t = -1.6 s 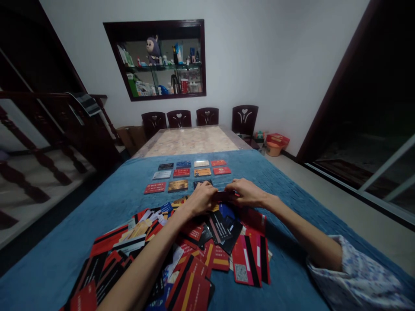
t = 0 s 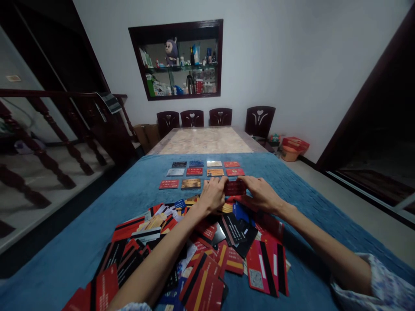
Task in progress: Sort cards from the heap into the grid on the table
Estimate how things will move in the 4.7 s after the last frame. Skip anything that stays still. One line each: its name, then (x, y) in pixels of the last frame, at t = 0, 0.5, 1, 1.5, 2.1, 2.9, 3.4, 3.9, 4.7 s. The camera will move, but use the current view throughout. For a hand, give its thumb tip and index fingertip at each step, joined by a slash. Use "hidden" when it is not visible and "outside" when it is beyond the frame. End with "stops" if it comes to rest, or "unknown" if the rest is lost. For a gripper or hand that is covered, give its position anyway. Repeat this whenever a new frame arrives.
red card with pale lettering: (235, 187) (233, 186) (227, 184) (203, 186) (180, 186) (164, 184) (166, 184) stops
left hand: (221, 192)/(227, 184) (221, 193)/(226, 179) (213, 188)/(219, 179) (193, 195)/(198, 184) (171, 194)/(179, 184) (157, 192)/(165, 187) stops
right hand: (243, 194)/(235, 181) (241, 193)/(236, 179) (235, 191)/(230, 178) (214, 194)/(209, 181) (192, 192)/(192, 184) (176, 191)/(177, 185) (177, 191)/(178, 184) (177, 190)/(177, 183) (189, 182)/(188, 180)

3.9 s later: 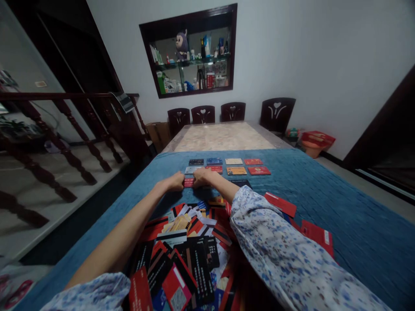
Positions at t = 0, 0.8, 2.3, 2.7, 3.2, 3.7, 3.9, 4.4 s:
red card with gold lettering: hidden (230, 230) (226, 218) (228, 214) (229, 209) (224, 206) stops
left hand: (180, 189)/(183, 186) (179, 191)/(184, 184) (220, 232)/(227, 228) (226, 228)/(231, 222) (225, 224)/(231, 221) (213, 212)/(226, 206) (212, 211)/(227, 202) (215, 210)/(226, 202)
right hand: (197, 187)/(196, 180) (210, 180)/(209, 178) (235, 251)/(226, 221) (239, 239)/(235, 221) (242, 227)/(242, 224) (240, 208)/(237, 209) (241, 205)/(233, 201) (239, 207)/(229, 197)

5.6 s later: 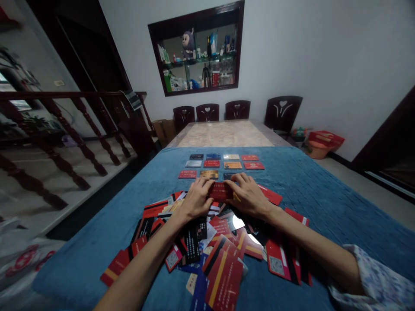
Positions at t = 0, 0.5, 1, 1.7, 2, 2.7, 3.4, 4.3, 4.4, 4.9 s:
red card with gold lettering: (220, 191) (221, 189) (219, 187) (196, 178) (187, 173) stops
left hand: (211, 198)/(217, 183) (211, 193)/(219, 180) (209, 192)/(217, 179) (185, 186)/(194, 176) (178, 180)/(185, 173) (177, 179)/(184, 176) (179, 181)/(184, 177) (180, 179)/(184, 174) (179, 179)/(183, 173) (178, 177)/(181, 171)
right hand: (227, 198)/(225, 183) (228, 196)/(227, 181) (228, 196)/(226, 181) (204, 187)/(204, 175) (195, 181)/(196, 172) (193, 179)/(194, 173) (195, 178)/(194, 173) (196, 176)/(198, 169) (200, 174)/(202, 167) (227, 175)/(224, 170)

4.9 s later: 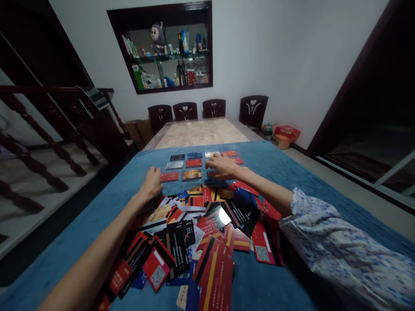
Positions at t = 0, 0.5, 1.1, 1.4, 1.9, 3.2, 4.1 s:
black card with white lettering: (241, 214) (241, 214) (239, 213) (242, 211) (244, 207) (241, 205) (239, 193)
left hand: (158, 183)/(162, 177) (187, 187)/(193, 180) (218, 210)/(231, 211) (222, 213)/(233, 213) (231, 209)/(236, 208) (231, 208)/(239, 207) (224, 196)/(237, 186)
right hand: (210, 175)/(206, 170) (231, 190)/(229, 188) (240, 226)/(232, 213) (248, 215)/(238, 208) (252, 207)/(242, 202) (254, 209)/(245, 205) (254, 190)/(246, 187)

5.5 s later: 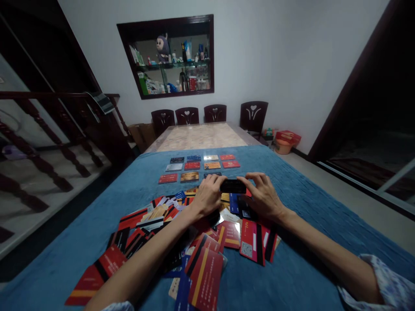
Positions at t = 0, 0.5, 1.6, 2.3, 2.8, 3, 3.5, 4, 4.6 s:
black card with white lettering: (233, 186) (223, 181) (183, 159) (174, 157) (177, 159) stops
left hand: (217, 193)/(228, 181) (211, 188)/(219, 175) (176, 167)/(181, 160) (170, 164)/(174, 160) (171, 166)/(175, 163) (171, 166)/(175, 165) (171, 166)/(175, 163) (169, 164)/(175, 158) (178, 167)/(183, 163)
right hand: (243, 191)/(236, 178) (232, 187)/(227, 173) (189, 167)/(190, 160) (181, 163)/(182, 157) (182, 164)/(183, 160) (182, 165)/(183, 161) (183, 164)/(184, 161) (187, 161)/(185, 157) (202, 163)/(203, 164)

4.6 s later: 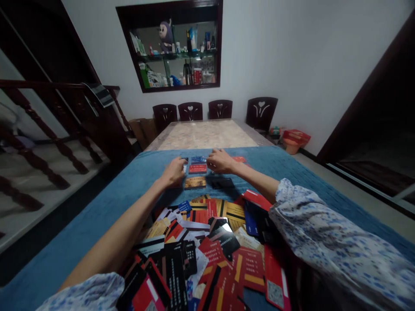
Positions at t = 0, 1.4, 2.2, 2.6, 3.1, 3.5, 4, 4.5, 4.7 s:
glossy black card: (225, 239) (225, 239) (225, 239) (230, 230) (231, 229) (231, 217) (229, 210) (227, 199) (229, 199)
left hand: (181, 170)/(187, 165) (207, 219)/(208, 207) (222, 216)/(215, 208) (220, 218)/(224, 218) (226, 219)/(221, 221) (213, 215)/(219, 218) (209, 208)/(215, 213) (210, 204)/(216, 207) (203, 199)/(215, 197)
right hand: (210, 166)/(210, 167) (218, 235)/(208, 215) (233, 224)/(223, 213) (235, 239)/(224, 216) (235, 231)/(226, 217) (239, 216)/(227, 216) (239, 209)/(238, 210) (229, 192)/(227, 192) (226, 191)/(225, 191)

